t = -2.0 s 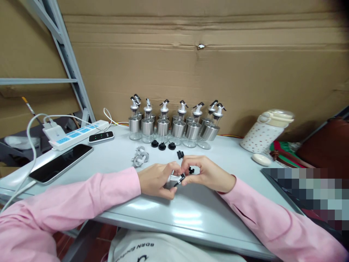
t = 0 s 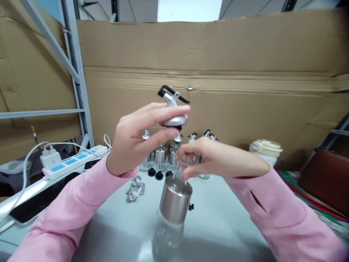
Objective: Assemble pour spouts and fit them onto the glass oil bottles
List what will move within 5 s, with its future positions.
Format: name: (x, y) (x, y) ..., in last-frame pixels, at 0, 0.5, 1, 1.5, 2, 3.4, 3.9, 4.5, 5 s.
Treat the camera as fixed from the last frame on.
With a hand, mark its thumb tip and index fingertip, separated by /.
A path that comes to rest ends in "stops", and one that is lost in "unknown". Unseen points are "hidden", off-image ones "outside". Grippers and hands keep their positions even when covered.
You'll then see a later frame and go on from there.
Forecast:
silver pour spout with black lever: (174, 111) (188, 160) (192, 174) (190, 175) (190, 177) (189, 183) (200, 150) (194, 141) (194, 142)
glass oil bottle with steel sleeve: (175, 202) (177, 217) (183, 222) (183, 222) (183, 222) (183, 222) (191, 193) (190, 166) (190, 164)
left hand: (177, 133)/(193, 116) (184, 177)/(182, 174) (189, 187)/(183, 181) (185, 205)/(193, 181) (176, 211)/(202, 181) (169, 201)/(203, 197) (164, 174)/(185, 153) (139, 137)/(140, 121) (138, 138)/(140, 124)
right hand: (181, 176)/(183, 167) (186, 205)/(186, 192) (195, 161)/(192, 158) (190, 165)/(187, 161) (190, 169)/(187, 166) (192, 181)/(189, 180) (203, 148)/(202, 141) (195, 138)/(191, 137) (194, 140)/(191, 138)

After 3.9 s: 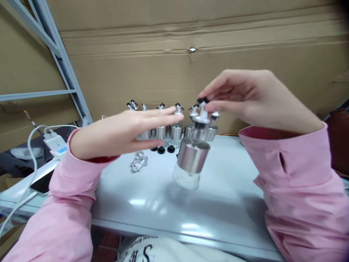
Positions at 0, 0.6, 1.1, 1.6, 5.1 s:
silver pour spout with black lever: (202, 114) (196, 112) (195, 114) (195, 113) (192, 111)
glass oil bottle with steel sleeve: (192, 158) (191, 137) (191, 137) (192, 136) (189, 132)
left hand: (162, 143)/(185, 119) (136, 113)/(136, 95) (136, 115)/(137, 100) unknown
right hand: (205, 110)/(204, 104) (196, 108)/(193, 107) (196, 111)/(192, 110) (201, 130)/(194, 128) (199, 172)/(200, 175)

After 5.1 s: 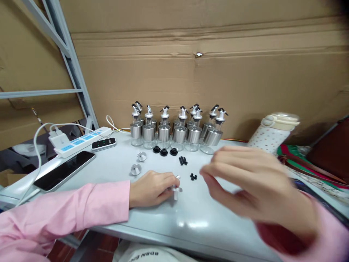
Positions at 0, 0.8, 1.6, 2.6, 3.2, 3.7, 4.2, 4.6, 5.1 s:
silver spout body: (176, 188) (176, 187) (176, 188) (174, 185) (180, 175) (187, 160) (184, 166) (185, 169) (184, 178)
black ribbed stopper: (164, 152) (164, 152) (164, 152) (164, 152) (165, 151) (172, 160) (178, 170) (178, 174) (178, 183)
small black spout tip: hidden (193, 177) (181, 177) (183, 187) (190, 175) (198, 157) (195, 163) hidden hidden
left hand: (171, 190)/(177, 189) (171, 186)/(170, 188) (170, 186)/(171, 187) (169, 175)/(168, 179) (163, 157)/(168, 153) (167, 165)/(173, 163) (168, 175)/(174, 178) (176, 185)/(183, 165) (177, 191)/(184, 179)
right hand: (207, 177)/(206, 180) (200, 176)/(196, 178) (182, 179)/(182, 182) (180, 193)/(181, 186) (188, 177)/(188, 176) (195, 161)/(193, 154) (193, 165)/(189, 160) (189, 169)/(185, 164) (188, 173)/(183, 170)

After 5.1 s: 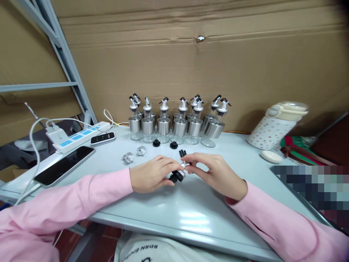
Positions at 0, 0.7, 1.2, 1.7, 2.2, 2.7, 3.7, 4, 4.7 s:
silver spout body: (183, 171) (181, 173) (180, 169) (177, 165) (177, 164) (177, 170) (175, 178) (177, 165) (177, 170)
black ribbed stopper: (177, 176) (176, 178) (177, 174) (176, 170) (176, 170) (176, 175) (175, 184) (178, 172) (175, 179)
left hand: (176, 184)/(183, 171) (176, 183)/(181, 174) (176, 180)/(182, 168) (176, 174)/(179, 164) (174, 175)/(179, 162) (173, 181)/(177, 166) (169, 191)/(175, 177) (174, 184)/(173, 168) (175, 186)/(183, 179)
right hand: (187, 166)/(182, 163) (186, 170)/(181, 167) (185, 169)/(180, 166) (183, 176)/(171, 166) (183, 177)/(174, 167) (184, 181)/(176, 174) (180, 191)/(181, 186) (184, 181)/(183, 173) (195, 156)/(189, 154)

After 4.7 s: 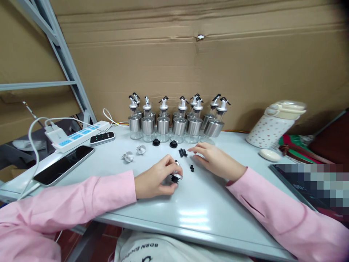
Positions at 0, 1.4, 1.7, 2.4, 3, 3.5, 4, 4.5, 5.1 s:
silver spout body: (177, 169) (201, 194) (201, 194) (181, 169) (168, 165) (167, 164) (169, 163) (171, 164) (172, 167)
black ribbed stopper: (175, 178) (192, 192) (192, 192) (174, 172) (163, 166) (162, 166) (163, 163) (165, 165) (166, 169)
black spout lever: (185, 153) hidden (201, 178) (183, 161) (180, 168) (179, 167) (177, 163) (180, 165) (180, 168)
left hand: (175, 185)/(183, 178) (178, 194)/(197, 184) (182, 199)/(187, 181) (173, 178)/(181, 172) (176, 165)/(174, 167) (176, 166)/(173, 168) (175, 165)/(174, 163) (173, 169)/(176, 163) (178, 173)/(179, 166)
right hand: (195, 154)/(189, 153) (199, 150)/(201, 152) (199, 172)/(201, 178) (189, 161)/(186, 163) (185, 165)/(183, 170) (182, 167)/(182, 171) (183, 163)/(180, 165) (186, 163)/(183, 167) (187, 165)/(181, 169)

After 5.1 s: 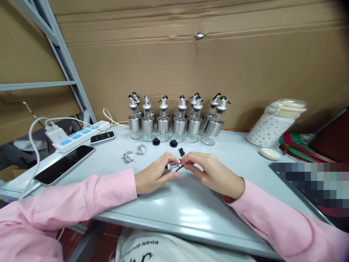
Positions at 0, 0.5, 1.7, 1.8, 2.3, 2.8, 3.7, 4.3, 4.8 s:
silver spout body: (172, 166) (172, 166) (174, 169) (174, 169) (173, 170) (172, 172) stops
black ribbed stopper: (166, 168) (166, 169) (166, 171) (166, 171) (165, 171) (165, 173) (164, 179) stops
black spout lever: (179, 167) (180, 165) (182, 169) (182, 170) (181, 171) (179, 174) (177, 176) (176, 174) (176, 172)
left hand: (178, 172)/(179, 165) (176, 171)/(180, 169) (176, 176)/(177, 169) (178, 177)/(177, 169) (178, 178)/(175, 170) (181, 183)/(174, 170) (177, 184)/(171, 181) (176, 180)/(169, 180) (176, 179)/(171, 178)
right hand: (187, 164)/(181, 168) (184, 165)/(183, 164) (184, 167)/(178, 163) (184, 168)/(178, 164) (184, 168)/(178, 166) (180, 171)/(179, 170) (179, 173)/(181, 176) (179, 173)/(183, 176) (179, 172)/(177, 170)

